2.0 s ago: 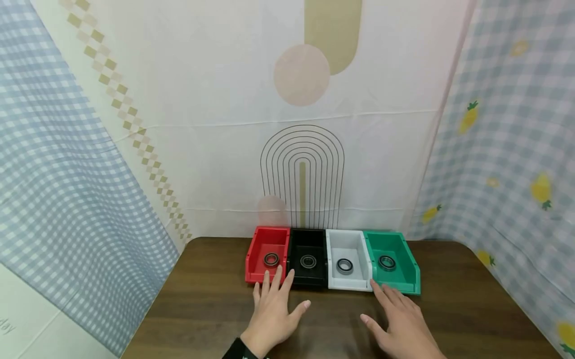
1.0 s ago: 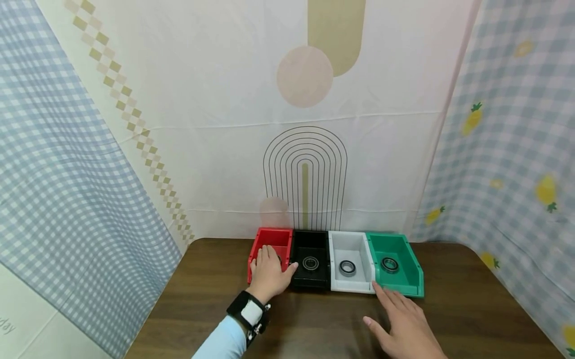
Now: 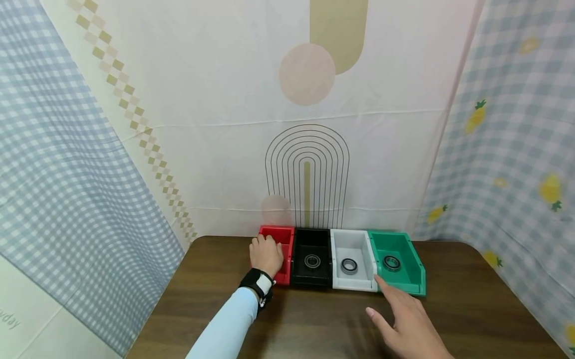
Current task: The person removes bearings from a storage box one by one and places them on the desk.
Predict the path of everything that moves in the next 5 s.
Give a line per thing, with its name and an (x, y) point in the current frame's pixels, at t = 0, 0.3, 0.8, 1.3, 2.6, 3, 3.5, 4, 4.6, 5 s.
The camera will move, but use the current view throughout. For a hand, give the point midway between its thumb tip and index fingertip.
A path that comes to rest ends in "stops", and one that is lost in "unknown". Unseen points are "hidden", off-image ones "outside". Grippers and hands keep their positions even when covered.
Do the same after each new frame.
left hand: (278, 244) (268, 241) (264, 241) stops
right hand: (371, 291) (369, 293) (365, 288) (349, 284) (283, 259) (279, 255) (274, 258) (277, 268) stops

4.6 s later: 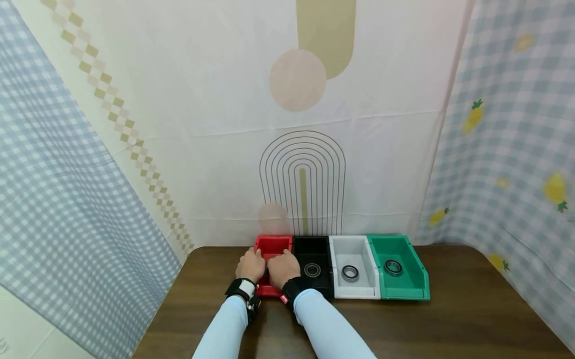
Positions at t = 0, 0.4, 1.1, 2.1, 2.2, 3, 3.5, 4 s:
black and silver ball bearing: hidden hidden (268, 272) (265, 299) (265, 309) (267, 328) (269, 338) (265, 343)
right hand: (276, 275) (274, 276) (270, 277) (266, 300) (265, 308) (267, 332) (270, 344) (265, 347)

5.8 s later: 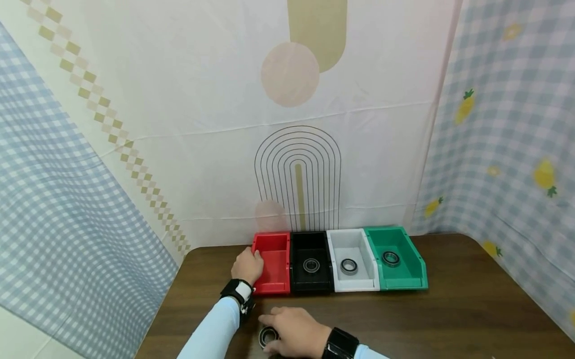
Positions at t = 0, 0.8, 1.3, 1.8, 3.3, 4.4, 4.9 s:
left hand: (259, 254) (270, 256) (279, 263) (280, 267) (296, 259) (293, 251) (292, 250)
right hand: (263, 334) (319, 273) (339, 269) (342, 270) (345, 275) (343, 278) (329, 278)

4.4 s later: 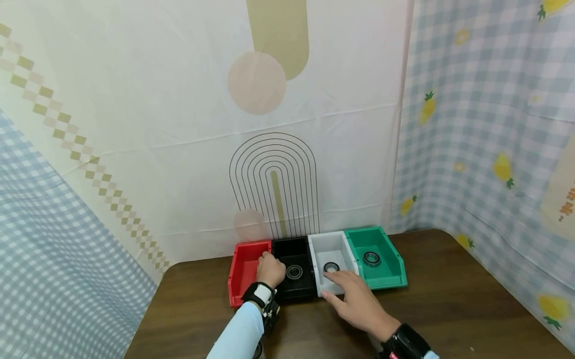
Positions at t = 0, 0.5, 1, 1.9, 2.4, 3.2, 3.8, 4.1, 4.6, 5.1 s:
right hand: (324, 282) (311, 283) (295, 280) stops

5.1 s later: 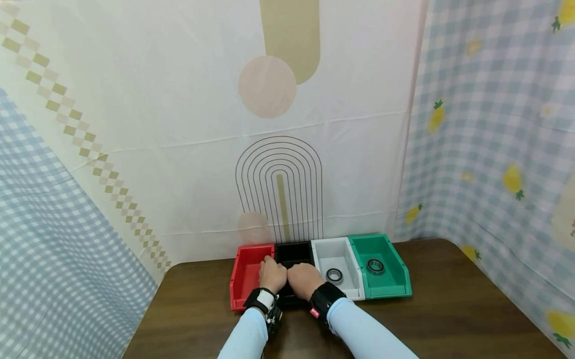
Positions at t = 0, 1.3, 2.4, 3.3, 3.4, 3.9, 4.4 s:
black and silver ball bearing: hidden (296, 277) (296, 312) (290, 351) (289, 353) hidden hidden
right hand: (297, 283) (295, 283) (293, 314) (288, 357) (287, 358) (282, 358) (282, 358)

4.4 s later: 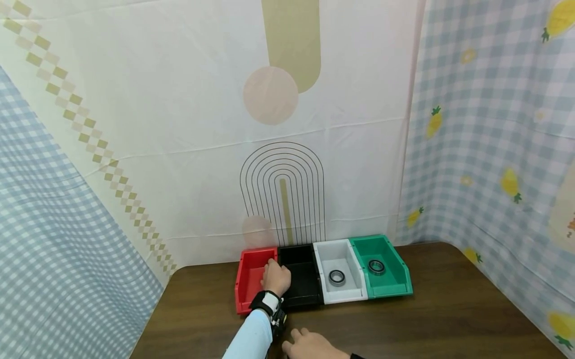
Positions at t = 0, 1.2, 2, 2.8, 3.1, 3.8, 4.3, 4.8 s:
left hand: (280, 263) (281, 263) (309, 272) (317, 275) (320, 274) (321, 265) (321, 253) (322, 259)
right hand: outside (288, 354) (350, 271) (360, 276) (363, 275) (362, 275) (358, 273) (358, 271)

